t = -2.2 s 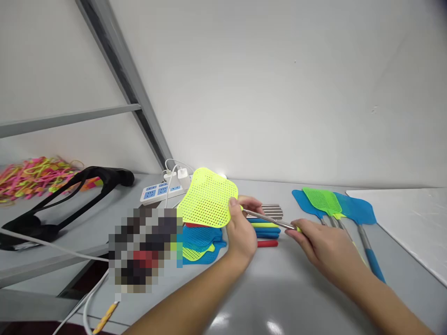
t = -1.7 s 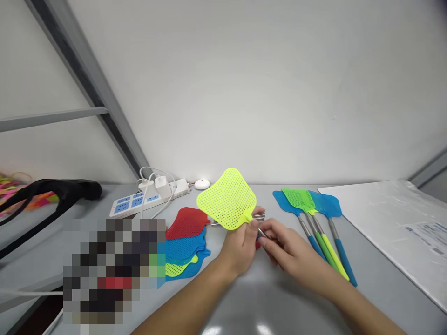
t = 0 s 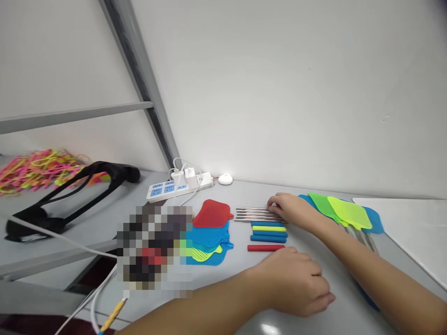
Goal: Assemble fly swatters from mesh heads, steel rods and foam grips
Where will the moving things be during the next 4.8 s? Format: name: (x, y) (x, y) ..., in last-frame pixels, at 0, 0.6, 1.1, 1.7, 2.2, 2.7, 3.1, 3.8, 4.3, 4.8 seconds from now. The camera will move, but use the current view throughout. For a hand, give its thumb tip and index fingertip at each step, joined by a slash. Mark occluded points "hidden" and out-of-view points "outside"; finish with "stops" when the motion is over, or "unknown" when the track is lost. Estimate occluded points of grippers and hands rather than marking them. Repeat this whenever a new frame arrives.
telescopic steel rod: (257, 208) (289, 188) (379, 220) (342, 224) (285, 230) (278, 225) (288, 216) (360, 206) (347, 209) (318, 218)
red foam grip: (265, 248) (265, 248) (262, 256) (258, 265) (266, 265) (266, 264) (272, 258) (293, 240) (303, 251) hidden
left hand: (336, 305)/(315, 294) (321, 280)/(303, 274) (297, 260)/(284, 252) outside/(326, 324) outside outside outside (325, 286)/(323, 294) (315, 249)/(310, 255) (300, 234)/(303, 241)
right hand: (272, 206)/(270, 210) (298, 196)/(300, 191) (331, 217)/(331, 234) (310, 223)/(300, 234) (262, 235)/(258, 242) (258, 233)/(254, 241) (266, 222)/(264, 236) (306, 205)/(304, 226) (306, 216)/(312, 239) (299, 232)/(294, 217)

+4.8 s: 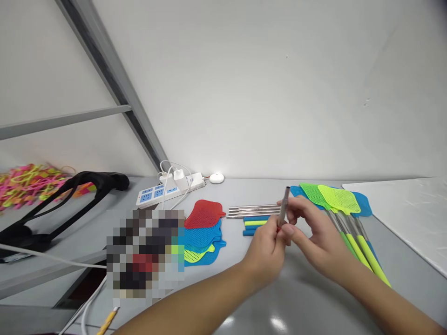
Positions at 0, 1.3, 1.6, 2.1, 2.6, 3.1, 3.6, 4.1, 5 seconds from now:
telescopic steel rod: (284, 209) (293, 224) (294, 221) (291, 218) (290, 207) (253, 226) (250, 226) (255, 226) (270, 205)
red mesh swatter head: (205, 214) (205, 214) (205, 214) (205, 214) (205, 214) (212, 223) (215, 230) (222, 232) (229, 172)
left hand: (287, 226)/(292, 233) (299, 245)/(307, 242) (300, 244)/(310, 235) (299, 239)/(309, 235) (236, 191)/(236, 193) (224, 191)/(219, 201) (224, 179)/(222, 195) (236, 183)/(228, 203) (244, 219)/(246, 229)
right hand: (285, 224)/(280, 209) (278, 209)/(293, 236) (279, 208)/(294, 234) (278, 216)/(280, 230) (288, 219)/(277, 217) (263, 234)/(260, 237) (262, 234)/(258, 233) (269, 233)/(270, 230) (275, 218)/(273, 218)

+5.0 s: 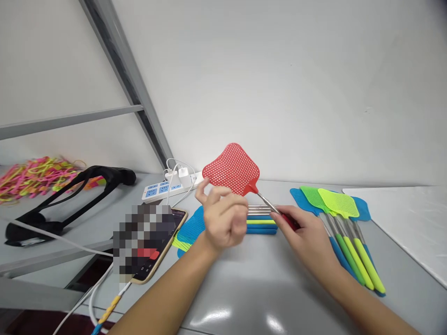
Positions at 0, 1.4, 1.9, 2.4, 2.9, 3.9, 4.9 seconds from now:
telescopic steel rod: (269, 204) (272, 214) (272, 210) (266, 202) (245, 195) (236, 201) (180, 191)
red foam grip: (290, 221) (308, 250) (320, 244) (332, 238) (344, 233) (421, 234) (370, 229)
red mesh swatter head: (231, 170) (243, 182) (237, 184) (210, 175) (166, 157) (100, 141) (10, 126)
left hand: (244, 212)/(246, 223) (259, 195)/(273, 202) (268, 200)/(275, 204) (244, 184)/(251, 192) (225, 179)/(237, 186) (224, 190)/(242, 200) (153, 180)/(168, 185)
right hand: (273, 216)/(272, 216) (274, 213)/(276, 233) (269, 214)/(268, 218) (277, 214)/(279, 215) (280, 213)/(291, 224) (335, 225)/(343, 232) (399, 237)/(398, 228)

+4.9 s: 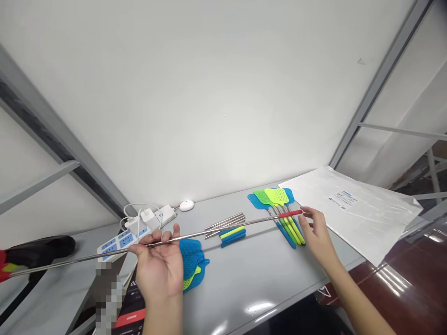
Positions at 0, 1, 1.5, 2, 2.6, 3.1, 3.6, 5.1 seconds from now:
telescopic steel rod: (164, 242) (204, 248) (245, 245) (263, 240) (237, 250) (222, 249) (285, 213) (282, 215)
red foam grip: (292, 214) (305, 223) (323, 218) (307, 222) (282, 228) (256, 252) (297, 229) hidden
red mesh swatter head: (3, 265) (32, 284) (75, 304) (155, 284) (166, 285) (183, 246) (270, 195) (271, 200)
telescopic steel rod: hidden hidden hidden hidden hidden hidden (227, 217) (218, 225)
left hand: (130, 243)/(150, 242) (174, 247)/(192, 240) (131, 274)/(157, 257) (174, 262)/(187, 245) (186, 265)/(199, 248) (197, 240)/(212, 230) (262, 237)/(264, 228) (235, 261)/(236, 247)
right hand: (302, 215)/(302, 209) (306, 213)/(302, 221) (322, 212)/(322, 219) unknown

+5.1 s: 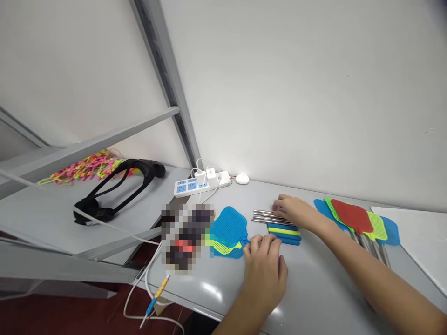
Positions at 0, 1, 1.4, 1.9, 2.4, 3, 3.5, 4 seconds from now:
telescopic steel rod: (271, 211) (390, 300) (383, 303) (305, 263) (303, 269) (298, 259) (292, 260) (287, 253)
blue foam grip: hidden (291, 297) (294, 291) (283, 283) (284, 283) (281, 279) (279, 279) (276, 279)
left hand: (281, 259)/(286, 246) (302, 291)/(291, 286) (301, 286)/(296, 281) (291, 277)/(290, 274) (290, 278)/(293, 272) (287, 273)/(294, 262) (289, 276)/(299, 258) (285, 272)/(294, 261)
right hand: (276, 210)/(275, 212) (349, 265)/(359, 271) (327, 261)/(329, 266) (290, 259)/(283, 255) (296, 250)/(292, 271) (281, 240)/(285, 263) (273, 242)/(276, 264) (273, 242)/(275, 257)

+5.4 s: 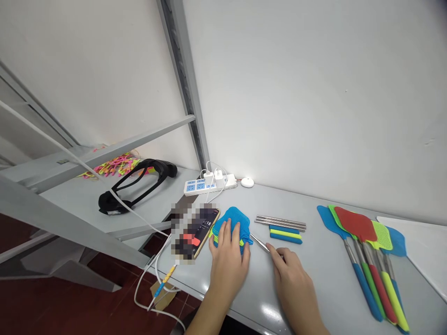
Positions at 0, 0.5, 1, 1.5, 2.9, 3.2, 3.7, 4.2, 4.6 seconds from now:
telescopic steel rod: (260, 243) (259, 242) (259, 238) (253, 223) (275, 248) (276, 248) (279, 247) (279, 248) (279, 252)
blue foam grip: hidden hidden (272, 253) (263, 238) hidden hidden hidden hidden hidden
blue mesh swatter head: (233, 223) (232, 223) (233, 225) (233, 223) (242, 222) (241, 221) (243, 221) (249, 220) (252, 218)
left hand: (243, 243)/(241, 224) (244, 243)/(244, 230) (244, 242)/(247, 235) (243, 246)/(249, 245) (254, 227)/(264, 232) (256, 229)/(263, 230) (262, 230)/(264, 226) (268, 232)/(272, 230) (269, 234)/(278, 240)
right hand: (282, 265)/(268, 245) (278, 259)/(266, 243) (263, 246)/(260, 240) (253, 231)/(256, 239) (286, 264)/(278, 256) (287, 264)/(281, 253) (290, 265)/(283, 252) (290, 263)/(283, 254) (286, 257)/(281, 274)

